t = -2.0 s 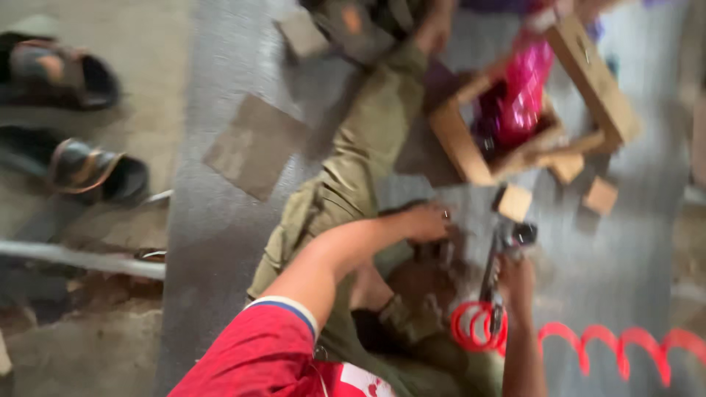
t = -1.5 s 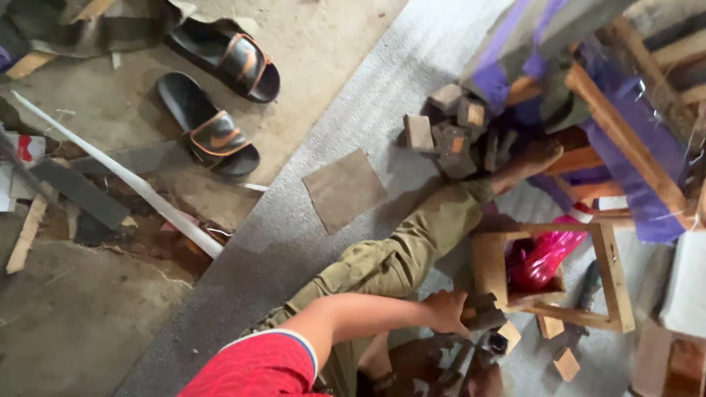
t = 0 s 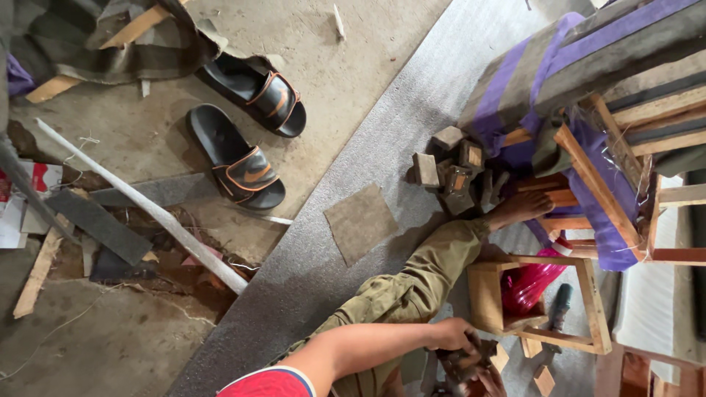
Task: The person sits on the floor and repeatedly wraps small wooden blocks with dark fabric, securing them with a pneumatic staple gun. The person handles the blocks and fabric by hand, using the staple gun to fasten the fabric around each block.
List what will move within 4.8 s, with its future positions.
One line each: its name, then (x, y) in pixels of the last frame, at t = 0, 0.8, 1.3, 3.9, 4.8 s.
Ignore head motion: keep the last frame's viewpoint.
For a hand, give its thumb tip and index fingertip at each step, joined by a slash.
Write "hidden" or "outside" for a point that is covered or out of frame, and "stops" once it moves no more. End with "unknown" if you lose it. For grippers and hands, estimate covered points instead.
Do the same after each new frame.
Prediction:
fabric-wrapped wooden block: (469, 358) (452, 369) (448, 378) (467, 357) (431, 358)
left hand: (480, 356)/(484, 347) (463, 365)/(469, 360) (450, 374)/(451, 367) (463, 366)/(460, 360) (444, 348)/(429, 350)
right hand: (478, 362)/(487, 344) (465, 382)/(476, 371) outside/(472, 392) (472, 356)/(484, 351) (450, 395)/(482, 394)

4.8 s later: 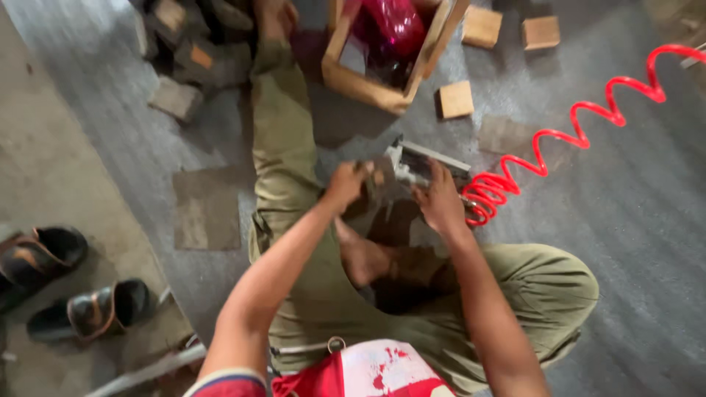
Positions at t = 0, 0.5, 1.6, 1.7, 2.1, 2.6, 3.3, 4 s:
pneumatic staple gun with red hose: (425, 168) (430, 161) (423, 166) (422, 167) (420, 166) (453, 151) (497, 164) (506, 166)
fabric-wrapped wooden block: (377, 180) (373, 158) (404, 172) (403, 173) (399, 170) (404, 166) (383, 140) (390, 159)
left hand: (373, 163)/(373, 175) (365, 145)/(369, 155) (397, 164)/(396, 182) (396, 164)/(395, 182) (377, 154)/(373, 159) (393, 152)/(378, 144) (366, 141)/(384, 139) (378, 159)/(389, 156)
right hand: (414, 187)/(432, 154) (433, 178)/(432, 149) (426, 177)/(429, 177) (427, 178)/(431, 178) (427, 177)/(430, 175) (453, 162)/(454, 149) (464, 193)/(475, 169) (454, 189)/(469, 172)

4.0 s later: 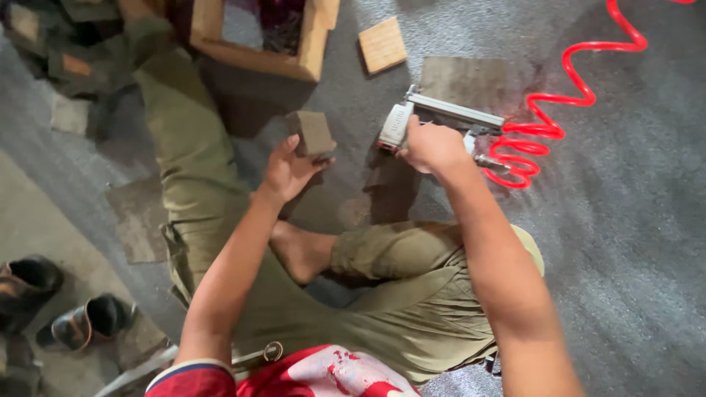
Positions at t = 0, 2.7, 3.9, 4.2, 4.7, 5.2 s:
pneumatic staple gun with red hose: (436, 124) (407, 100) stops
bare wooden block: (382, 45) (382, 117) (408, 136) (377, 126) (345, 152) (348, 149)
dark fabric square: (138, 218) (110, 236) (341, 137) (355, 141) (353, 118) (355, 118)
left hand: (293, 138)/(315, 128) (103, 207)/(105, 191) (349, 180)/(348, 172) (329, 149)/(319, 132) (329, 129)/(322, 113) (335, 129)/(328, 116)
right hand: (400, 154)/(418, 128) (386, 121)/(391, 108) (393, 132)/(423, 90) (372, 148)/(384, 89) (354, 164)/(327, 130) (369, 162)/(346, 121)

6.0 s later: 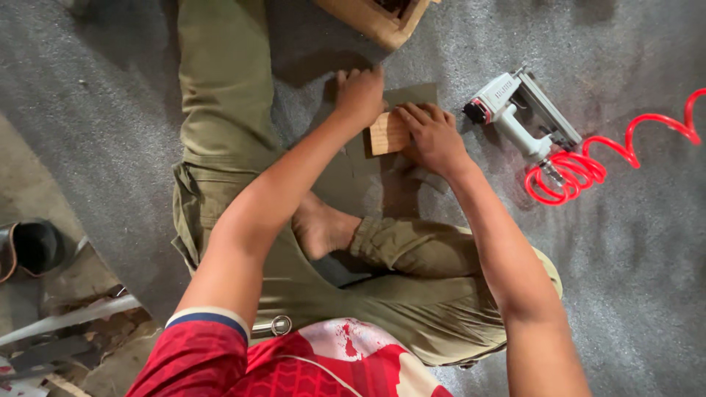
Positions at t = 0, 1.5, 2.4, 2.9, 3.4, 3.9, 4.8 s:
pneumatic staple gun with red hose: (521, 114) (521, 114) (439, 135) (429, 136) (421, 136) (416, 133) (497, 138)
bare wooden block: (390, 132) (395, 126) (398, 132) (393, 131) (387, 128) (375, 130) (359, 144)
dark fabric square: (406, 99) (416, 128) (377, 122) (371, 120) (364, 118) (357, 125) (350, 164)
left hand: (382, 101)/(378, 77) (383, 140)/(380, 111) (384, 153)/(383, 130) (375, 159)/(374, 128) (371, 154)/(367, 126) (361, 149)/(356, 130) (337, 130)/(339, 96)
right hand: (407, 149)/(399, 108) (491, 127)/(508, 105) (438, 142)/(440, 146) (431, 145)/(432, 147) (422, 146)/(428, 149) (410, 147)/(404, 137) (430, 137)/(433, 132)

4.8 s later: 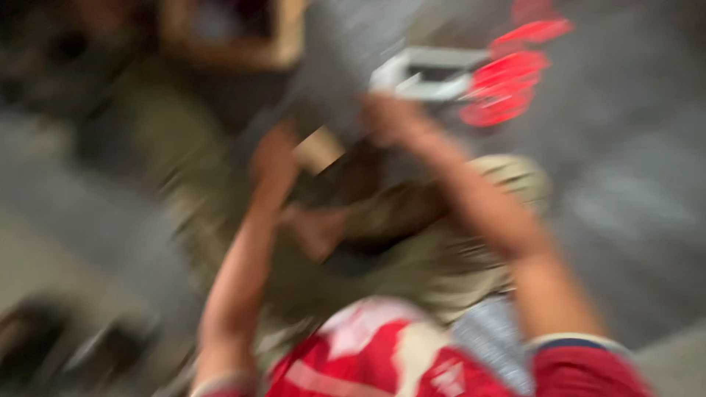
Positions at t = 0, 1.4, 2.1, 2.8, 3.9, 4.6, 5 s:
pneumatic staple gun with red hose: (425, 75) (425, 75) (425, 75) (425, 75) (387, 82) (349, 93) (324, 99)
bare wooden block: (319, 150) (314, 159) (311, 159) (311, 154) (318, 120) stops
dark fabric square: (320, 171) (318, 183) (313, 183) (326, 177) (301, 120) (296, 118) (292, 117)
left hand: (294, 148)/(281, 121) (310, 147)/(311, 120) (304, 146)/(302, 139) (306, 176)/(308, 133) (317, 143)/(310, 120) (317, 138)/(309, 121) (299, 140)/(295, 129)
right hand: (368, 112)/(370, 107) (327, 137)/(324, 124) (326, 146)/(318, 143) (315, 142)/(303, 128) (385, 100)/(389, 84) (363, 103)/(364, 99) (337, 110)/(338, 96)

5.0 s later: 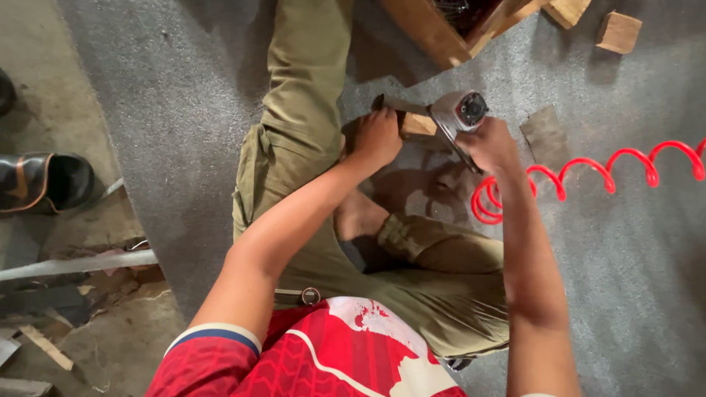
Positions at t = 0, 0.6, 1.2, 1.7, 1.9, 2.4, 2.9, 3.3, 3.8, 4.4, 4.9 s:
pneumatic staple gun with red hose: (463, 125) (502, 141) (511, 171) stops
bare wooden block: (417, 125) (426, 118) (445, 132) (440, 113) (438, 120) (431, 175) (488, 244) (473, 245) (462, 252) (471, 237) (457, 230)
dark fabric square: (399, 108) (436, 114) (462, 110) (445, 88) (426, 143) (427, 157) (505, 220) (493, 211) (473, 233) (474, 228) (466, 215)
left hand: (389, 130)/(391, 118) (419, 123)/(431, 94) (448, 129)/(435, 117) (425, 106)/(425, 75) (426, 117)/(436, 84) (421, 159)/(435, 149) (476, 222)/(487, 196) (465, 225)/(477, 212) (444, 231)/(455, 233) (470, 226)/(469, 210) (466, 219)/(458, 205)
right hand: (459, 140)/(464, 129) (493, 154)/(501, 144) (490, 144)/(492, 135) (462, 115)/(477, 87) (456, 119)/(466, 85) (471, 170)/(474, 161) (517, 234)/(536, 221) (499, 239)/(504, 226) (482, 246)/(487, 249) (480, 249)/(486, 251) (469, 229)/(498, 202)

